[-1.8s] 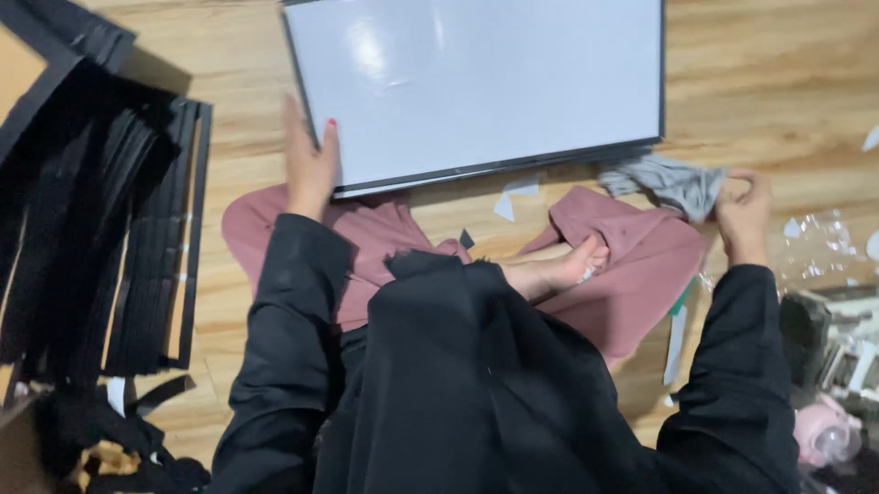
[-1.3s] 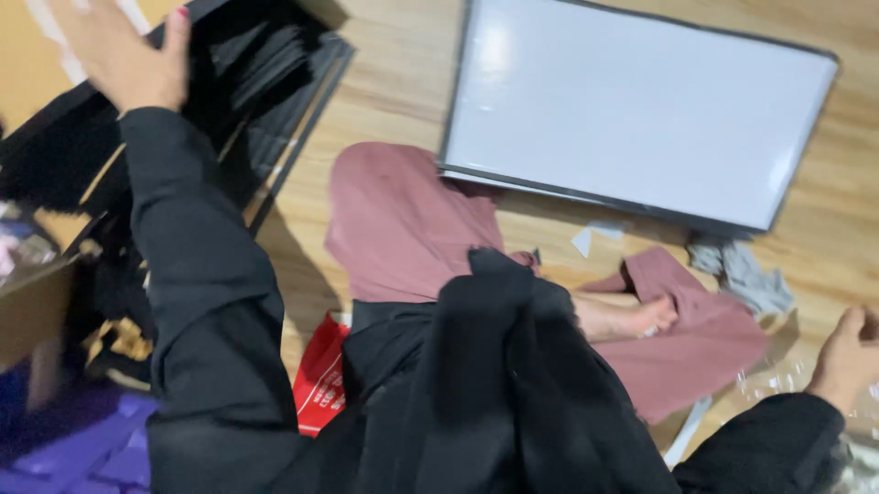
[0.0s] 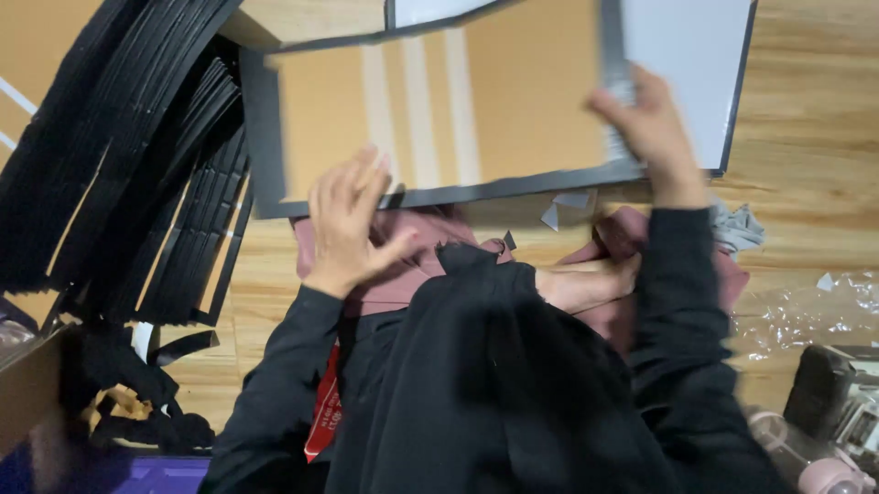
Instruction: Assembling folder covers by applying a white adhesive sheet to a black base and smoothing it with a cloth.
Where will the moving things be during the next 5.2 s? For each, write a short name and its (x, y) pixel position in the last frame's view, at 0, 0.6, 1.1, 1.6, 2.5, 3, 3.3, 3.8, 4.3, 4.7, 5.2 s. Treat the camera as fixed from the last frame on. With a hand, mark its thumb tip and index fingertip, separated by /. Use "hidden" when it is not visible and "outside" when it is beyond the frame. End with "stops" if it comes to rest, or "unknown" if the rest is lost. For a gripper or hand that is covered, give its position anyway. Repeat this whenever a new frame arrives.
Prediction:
black-edged brown cardboard folder base: (439, 110) (561, 87) (581, 75) (578, 60) stops
white adhesive sheet: hidden hidden hidden hidden (555, 58) (557, 56) (550, 53) (604, 60) (568, 120) (563, 97) (582, 66)
left hand: (411, 217)/(374, 152) (391, 28)/outside (442, 31)/outside outside (403, 30)/(398, 39) (397, 4)/(398, 15) outside/(415, 10) outside/(377, 2) (403, 50)/(397, 64) (403, 36)/(395, 47) outside/(408, 7)
right hand: (592, 94)/(607, 63) (716, 15)/(720, 10) unknown

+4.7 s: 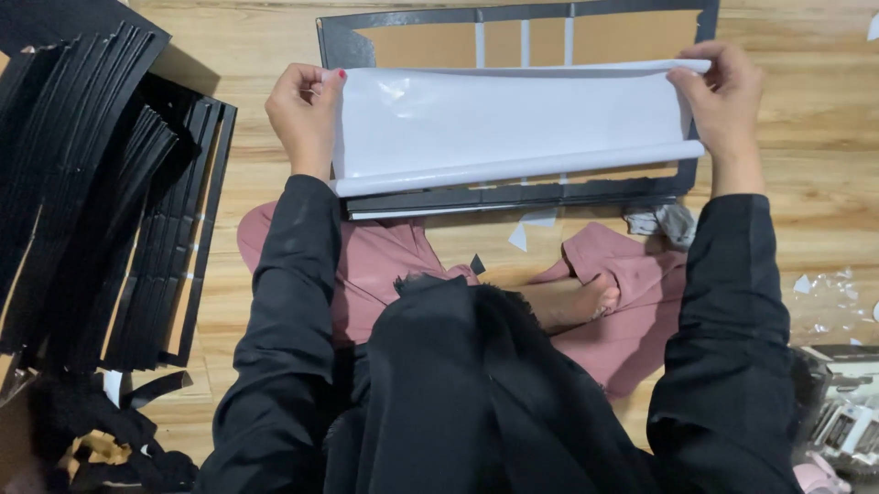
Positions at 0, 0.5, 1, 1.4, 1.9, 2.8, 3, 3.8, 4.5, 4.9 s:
white adhesive sheet: (515, 123) (534, 94) (531, 86) (531, 82) (541, 79) (526, 76) (527, 79) (532, 71) (520, 57) (518, 79)
left hand: (337, 74)/(330, 86) (353, 28)/(339, 44) (350, 17)/(332, 36) (345, 25)/(327, 38) (342, 32)/(334, 47) (344, 28)/(331, 46) (344, 32)/(328, 47) (342, 41)/(316, 45) (492, 113)/(473, 65) (482, 171)/(459, 137)
right hand: (677, 69)/(686, 59) (716, 39)/(714, 50) (703, 12)/(722, 29) (700, 15)/(717, 29) (710, 22)/(734, 31) (702, 15)/(722, 32) (701, 17)/(721, 35) (705, 21)/(725, 41) (589, 120)/(601, 63) (587, 188)/(600, 125)

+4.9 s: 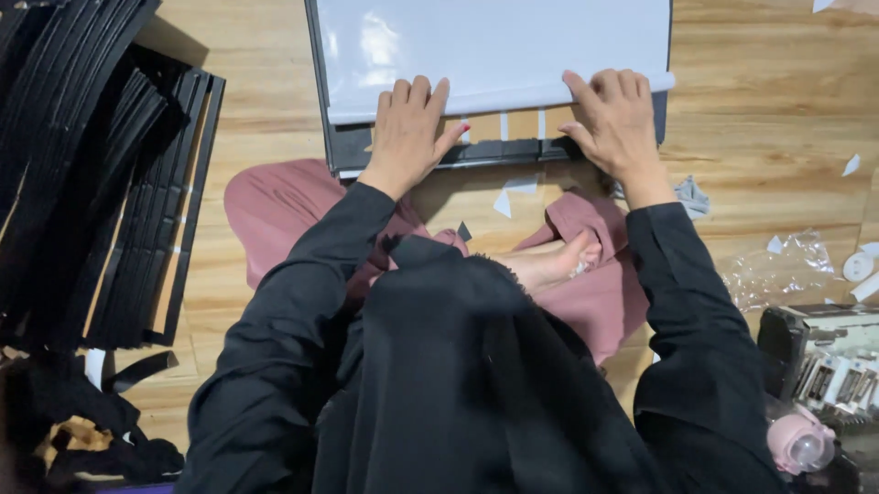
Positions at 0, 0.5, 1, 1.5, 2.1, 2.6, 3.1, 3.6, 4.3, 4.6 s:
grey cloth: (689, 199) (689, 199) (689, 199) (689, 199) (689, 199) (689, 199) (689, 199) (689, 199) (621, 194) (669, 154)
white adhesive sheet: (494, 44) (492, 71) (493, 81) (494, 88) (494, 77) (495, 69) stops
left hand: (462, 120)/(440, 88) (461, 167)/(443, 125) (444, 187)/(439, 152) (404, 165)/(424, 168) (396, 166)/(392, 172) (472, 70)/(458, 35) (411, 75)/(368, 28) (467, 48)/outside (347, 44)/outside (327, 74)/(309, 39)
right hand: (561, 128)/(571, 72) (551, 173)/(567, 123) (551, 194)/(567, 149) (586, 173)/(575, 166) (601, 173)/(602, 151) (584, 77)/(620, 49) (599, 89)/(653, 62) (552, 20)/outside (636, 215)/(650, 196) (689, 132)/(683, 110)

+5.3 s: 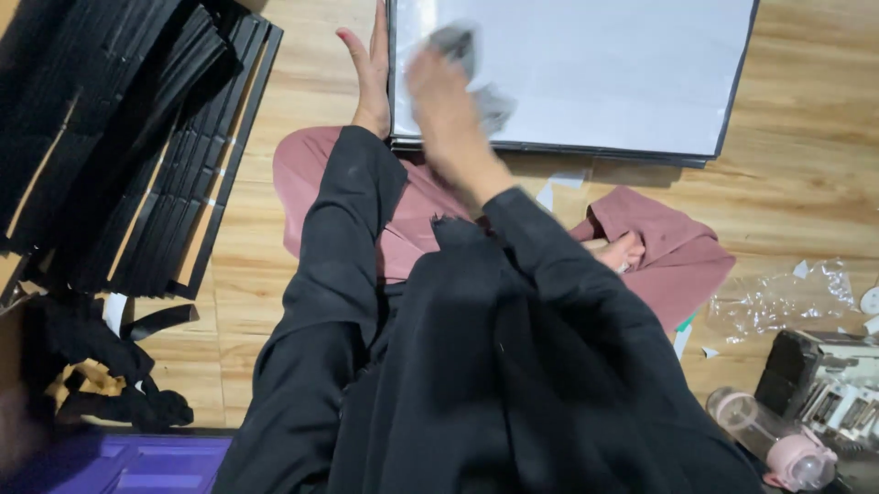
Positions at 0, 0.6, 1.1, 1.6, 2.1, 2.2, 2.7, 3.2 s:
grey cloth: (464, 75) (469, 51) (715, 83) (498, 10) (555, 11) (567, 11) (626, 12) (738, 81)
left hand: (334, 40)/(383, 0) (396, 37)/outside (389, 36)/(373, 0) (423, 48)/outside (412, 38)/outside (413, 41)/outside (422, 40)/outside (423, 38)/outside
right hand: (412, 108)/(407, 65) (402, 77)/(405, 32) (690, 103)/(717, 73) (470, 37)/outside unknown

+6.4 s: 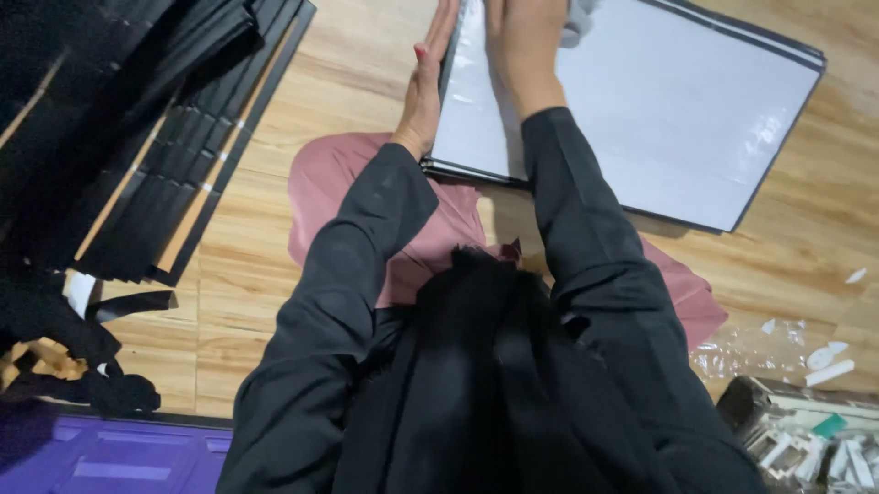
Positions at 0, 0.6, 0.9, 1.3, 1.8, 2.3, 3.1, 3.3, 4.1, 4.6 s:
grey cloth: (577, 16) (469, 192) (538, 143) (744, 174) (734, 189) (791, 195) (615, 124) (696, 61) (720, 76) (613, 220)
left hand: (418, 54)/outside (402, 48)/(460, 7) (460, 56)/(461, 9) (467, 65)/(462, 16) (462, 58)/(438, 4) (460, 52)/(433, 2) (513, 87)/(519, 26) (518, 84)/(520, 20) stops
right hand: (484, 10)/outside (430, 184)/(439, 164) (507, 126)/(510, 107) (723, 192)/(765, 160) (731, 192)/(742, 185) (774, 188)/(802, 171) (604, 112)/(602, 102) (623, 67)/(622, 52) (666, 94)/(683, 73) (625, 214)/(627, 206)

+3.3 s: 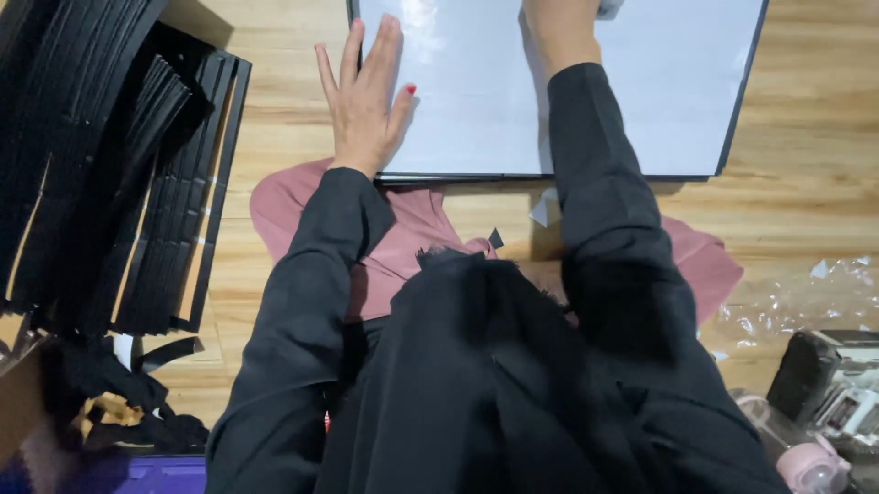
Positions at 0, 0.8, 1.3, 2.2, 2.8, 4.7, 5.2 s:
grey cloth: (602, 7) (630, 15) (569, 190) (587, 197) (663, 20) hidden (714, 10)
left hand: (412, 83)/(395, 23) (400, 85)/(384, 23) (402, 83)/(388, 24) (401, 90)/(391, 31) (406, 91)/(399, 33) (392, 90)/(387, 32) (393, 87)/(389, 29)
right hand: (532, 35)/(524, 20) (583, 49)/(590, 23) (578, 181)/(581, 173) (595, 192)/(596, 181) (675, 19)/(675, 7) unknown

